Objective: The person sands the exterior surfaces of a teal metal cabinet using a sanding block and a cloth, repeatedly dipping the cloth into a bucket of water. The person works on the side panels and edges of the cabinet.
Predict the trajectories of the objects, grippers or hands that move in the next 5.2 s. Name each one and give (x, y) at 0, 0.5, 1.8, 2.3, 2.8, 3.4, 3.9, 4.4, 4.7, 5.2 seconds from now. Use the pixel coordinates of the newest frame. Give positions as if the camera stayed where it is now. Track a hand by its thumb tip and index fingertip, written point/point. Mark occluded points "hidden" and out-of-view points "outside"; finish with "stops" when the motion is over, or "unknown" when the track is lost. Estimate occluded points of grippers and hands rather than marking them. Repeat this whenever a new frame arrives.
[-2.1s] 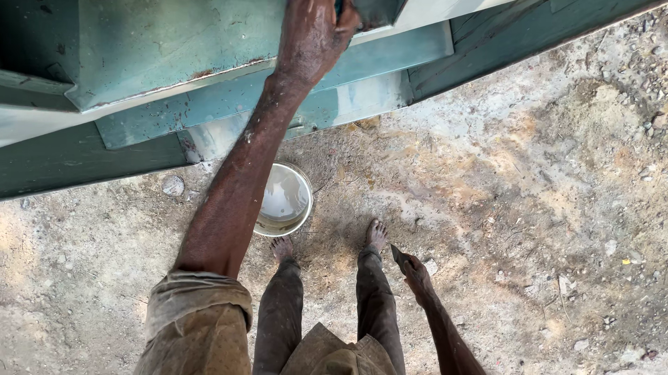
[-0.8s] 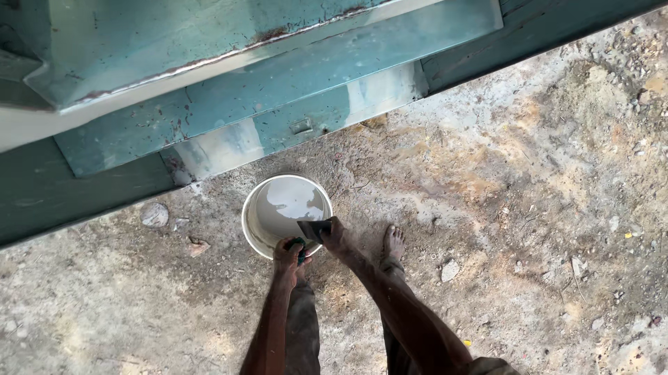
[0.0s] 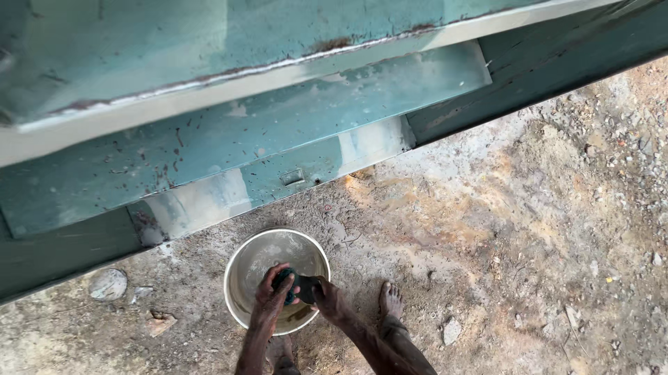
teal cloth: (285, 284) (326, 14) hidden (240, 5) hidden hidden (303, 27) (291, 25) (289, 14) (301, 22)
dark sandpaper sanding block: (307, 289) (364, 284) (413, 39) (426, 60) (438, 78) (412, 80) (389, 82) (430, 69) (430, 78) (323, 78)
left hand: (296, 270)/(292, 257) (338, 31)/outside (408, 42)/(415, 19) (259, 16)/outside unknown
right hand: (308, 275)/(304, 269) (366, 276)/(366, 269) (364, 109)/(385, 59) (382, 101)/(411, 56) (432, 106)/(446, 63) (389, 113)/(421, 71) (375, 104)/(404, 58) (396, 96)/(419, 46) (381, 99)/(417, 54) (348, 123)/(363, 80)

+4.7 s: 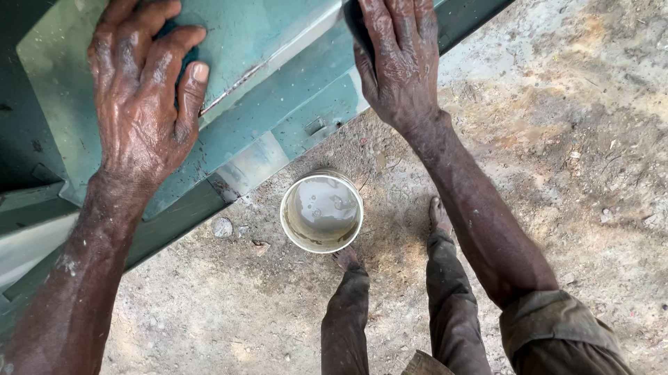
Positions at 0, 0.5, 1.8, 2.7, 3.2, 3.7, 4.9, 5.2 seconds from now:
teal cloth: (182, 52) (188, 59) (203, 65) (218, 58) (222, 60) (212, 75) (216, 71) (202, 83)
dark sandpaper sanding block: (356, 23) (250, 70) (273, 57) (358, 129) (354, 75) (348, 16) (276, 85) (262, 98)
left hand: (203, 72)/(198, 42) (210, 71)/(198, 34) (230, 78)/(209, 39) (230, 66)/(232, 39) (212, 63)/(233, 47) (200, 66)/(226, 54) (209, 76)/(226, 58) (199, 72)/(219, 59)
right hand: (321, 58)/(323, 13) (295, 94)/(279, 62) (324, 74)/(312, 37) (341, 134)/(376, 84) outside (276, 32)/(364, 34) (349, 22)/(408, 3) (262, 93)/(311, 60)

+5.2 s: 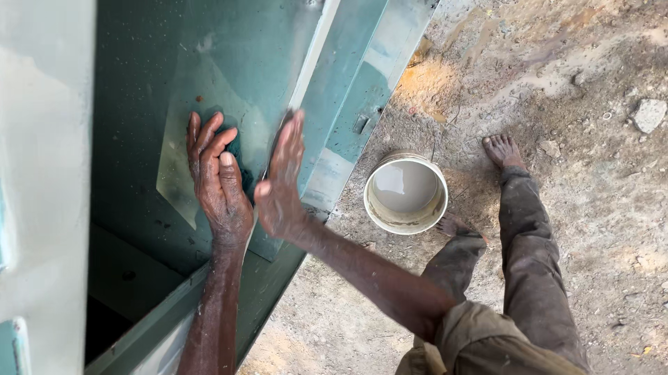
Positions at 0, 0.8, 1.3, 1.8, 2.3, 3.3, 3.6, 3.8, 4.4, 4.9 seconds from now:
teal cloth: (234, 156) (235, 149) (233, 149) (232, 149) (228, 149) (222, 150) stops
dark sandpaper sanding block: (280, 141) (300, 123) (279, 151) (291, 105) (328, 54) (277, 94) (276, 105) (319, 52) (283, 67) (312, 56)
left hand: (226, 151)/(236, 131) (230, 150)/(237, 128) (226, 150)/(232, 130) (223, 152)/(230, 131) (236, 149)/(231, 128) (235, 151)/(226, 132) stops
right hand: (277, 138)/(301, 87) (307, 129)/(319, 87) (292, 133)/(306, 100) (274, 140)/(308, 96) (300, 113)/(287, 58) (313, 125)/(289, 83) (311, 126)/(284, 89) (316, 110)/(293, 72) (321, 113)/(296, 73) (319, 101)/(300, 60)

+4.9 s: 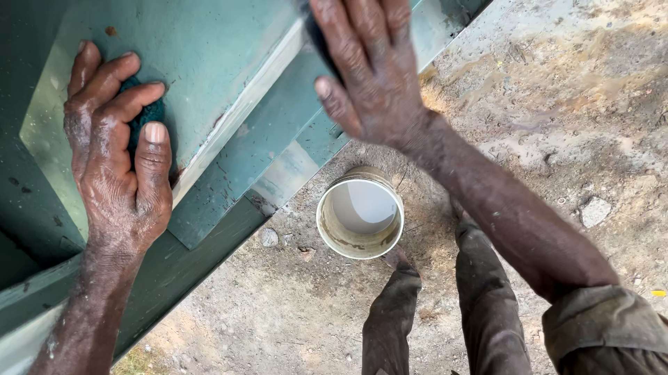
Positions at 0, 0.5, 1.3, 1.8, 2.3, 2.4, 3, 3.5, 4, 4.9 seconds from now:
teal cloth: (147, 112) (146, 109) (147, 138) hidden hidden hidden (353, 265) (360, 267) (208, 269) (156, 90)
dark sandpaper sanding block: (317, 36) (326, 26) (234, 111) (443, 200) (446, 216) (445, 218) (370, 214) (372, 216) (378, 191) (246, 109)
left hand: (161, 127)/(161, 95) (156, 129)/(159, 96) (175, 110)/(178, 96) unknown
right hand: (308, 94)/(301, 35) (315, 85)/(292, 26) (285, 164)/(236, 129) (439, 213)/(436, 177) (453, 216)/(444, 186) (453, 215)/(443, 188) (369, 207)/(363, 197) (365, 216)/(372, 210) (381, 190)/(391, 161) (217, 108)/(285, 74)

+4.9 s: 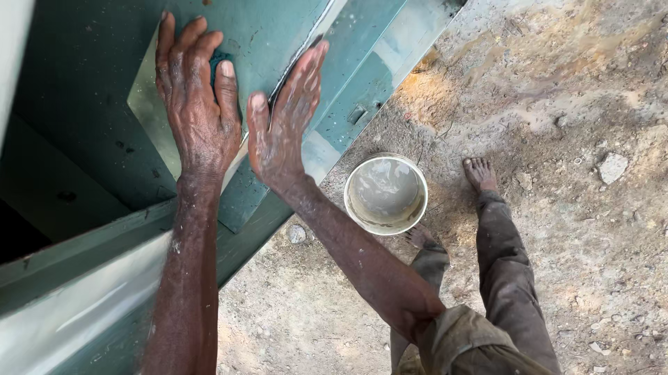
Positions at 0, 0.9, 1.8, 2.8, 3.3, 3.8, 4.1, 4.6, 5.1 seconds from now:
teal cloth: (218, 65) (223, 67) (217, 74) (210, 81) (204, 85) (198, 91) (195, 93) (192, 92) (199, 82)
dark sandpaper sanding block: (292, 71) (300, 49) hidden outside outside outside outside outside (283, 57)
left hand: (229, 67)/(222, 43) (232, 71)/(222, 44) (229, 73)/(210, 37) (220, 80)/(201, 50) (213, 84)/(194, 54) (209, 93)/(185, 63) (207, 95)/(183, 65) (205, 97)/(183, 66) (209, 83)/(186, 52)
right hand: (270, 72)/(323, 37) (256, 98)/(307, 56) outside (329, 66)/(320, 10) (356, 43)/outside (348, 67)/(324, 23) (350, 48)/outside (342, 64)/(331, 7) (345, 44)/outside

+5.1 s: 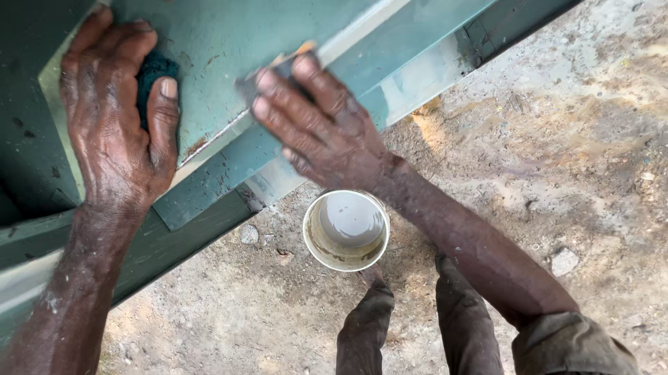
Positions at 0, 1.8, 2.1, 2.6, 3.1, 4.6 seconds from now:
teal cloth: (156, 79) hidden hidden hidden (320, 124) (337, 281)
dark sandpaper sanding block: (273, 75) (455, 226) (444, 223) (509, 234) (538, 268) (326, 98)
left hand: (168, 85)/(149, 40) outside (257, 103)/(273, 93) (246, 178)/(265, 169) (292, 100)/(276, 95) (323, 259)/(319, 233)
right hand: (347, 82)/(362, 26) (454, 240)/(456, 204) (449, 239)/(445, 209) (515, 250)/(508, 220) (545, 263)/(535, 233) (348, 87)/(338, 78)

